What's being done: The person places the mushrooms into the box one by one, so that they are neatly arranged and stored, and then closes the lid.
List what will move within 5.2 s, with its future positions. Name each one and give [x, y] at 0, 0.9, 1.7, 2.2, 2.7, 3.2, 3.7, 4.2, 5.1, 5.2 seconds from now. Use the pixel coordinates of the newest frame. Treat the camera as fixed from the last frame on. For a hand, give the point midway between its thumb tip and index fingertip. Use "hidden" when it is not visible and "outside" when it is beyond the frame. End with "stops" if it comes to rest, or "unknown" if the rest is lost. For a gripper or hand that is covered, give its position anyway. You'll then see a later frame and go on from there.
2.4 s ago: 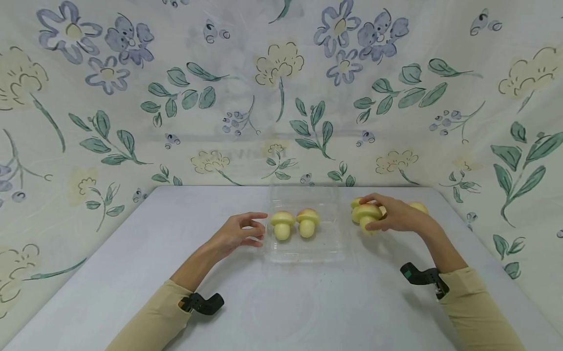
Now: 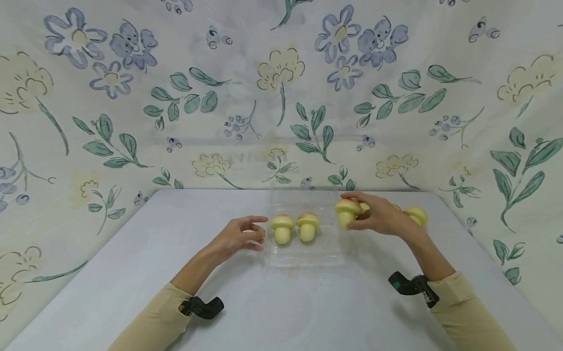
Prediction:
yellow toy mushroom with red-tinted cap: [347, 213] [328, 218] [326, 220] [325, 223] stops
right hand: [328, 210] [311, 216] [308, 217] [309, 217] [309, 219] [310, 216] [317, 212] [330, 213] [344, 212] [347, 211]

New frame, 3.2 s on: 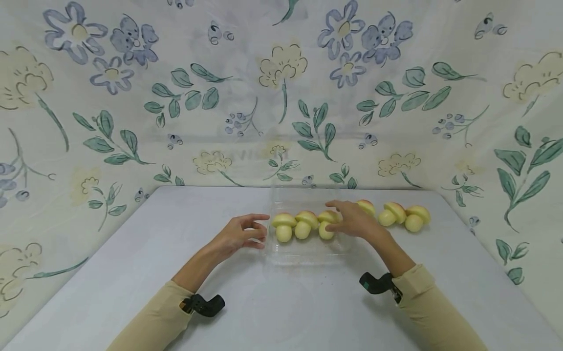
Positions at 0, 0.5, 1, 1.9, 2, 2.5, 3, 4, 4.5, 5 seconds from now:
right hand: [311, 215] [319, 210] [332, 211] [346, 211] [349, 210] [368, 204] [389, 200] [398, 207] [396, 212] [395, 213]

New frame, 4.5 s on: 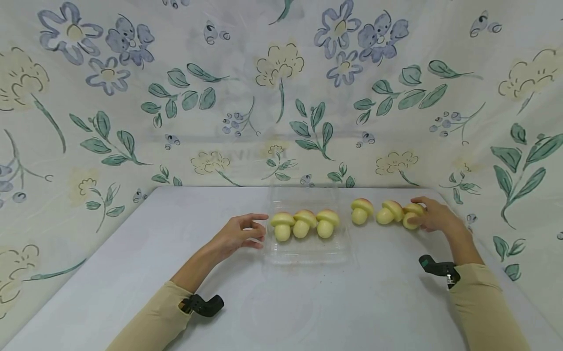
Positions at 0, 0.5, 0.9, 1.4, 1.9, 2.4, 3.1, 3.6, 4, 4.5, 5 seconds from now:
yellow toy mushroom with red-tinted cap: [413, 215] [412, 215] [414, 214] [417, 209] [417, 205] [414, 201] [410, 196] [404, 194] [397, 194] [391, 196] [381, 199]
right hand: [394, 210] [393, 211] [395, 210] [398, 206] [397, 201] [394, 197] [389, 193] [382, 192] [375, 192] [369, 194] [359, 197]

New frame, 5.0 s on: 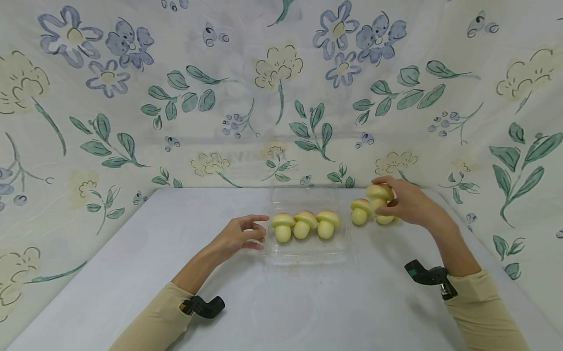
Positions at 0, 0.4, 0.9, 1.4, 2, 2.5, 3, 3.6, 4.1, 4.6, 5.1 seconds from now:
yellow toy mushroom with red-tinted cap: [379, 198] [370, 202] [361, 207] [354, 210] [344, 214] [322, 224] [301, 231] [284, 235] [282, 241] stops
right hand: [359, 197] [351, 200] [342, 206] [336, 209] [326, 213] [305, 223] [283, 229] [266, 233] [267, 234] [273, 234] [298, 220]

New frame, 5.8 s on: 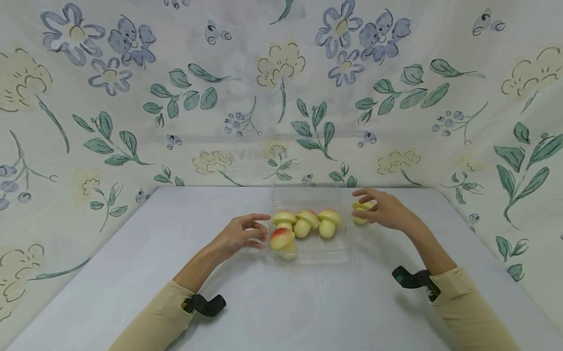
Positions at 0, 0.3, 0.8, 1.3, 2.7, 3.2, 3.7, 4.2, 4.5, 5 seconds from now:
yellow toy mushroom with red-tinted cap: [391, 212] [391, 212] [391, 212] [391, 212] [394, 214] [393, 212] [393, 207] [387, 202] [379, 201] [366, 206]
right hand: [338, 204] [348, 201] [363, 202] [371, 205] [375, 210] [375, 209] [373, 204] [366, 200] [359, 199] [346, 202]

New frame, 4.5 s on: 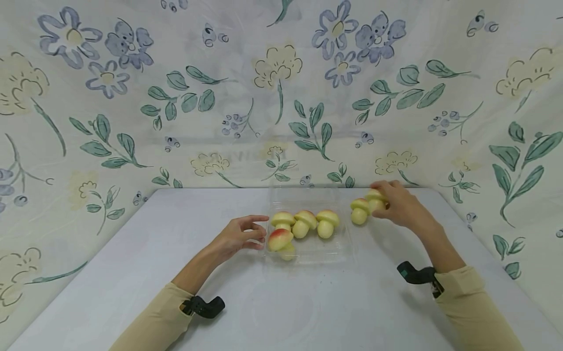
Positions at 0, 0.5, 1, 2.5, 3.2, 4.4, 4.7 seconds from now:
yellow toy mushroom with red-tinted cap: [376, 201] [363, 205] [350, 210] [311, 235] [307, 242] [314, 242] [314, 242]
right hand: [357, 199] [344, 203] [332, 209] [294, 233] [296, 231] [327, 203] [332, 201]

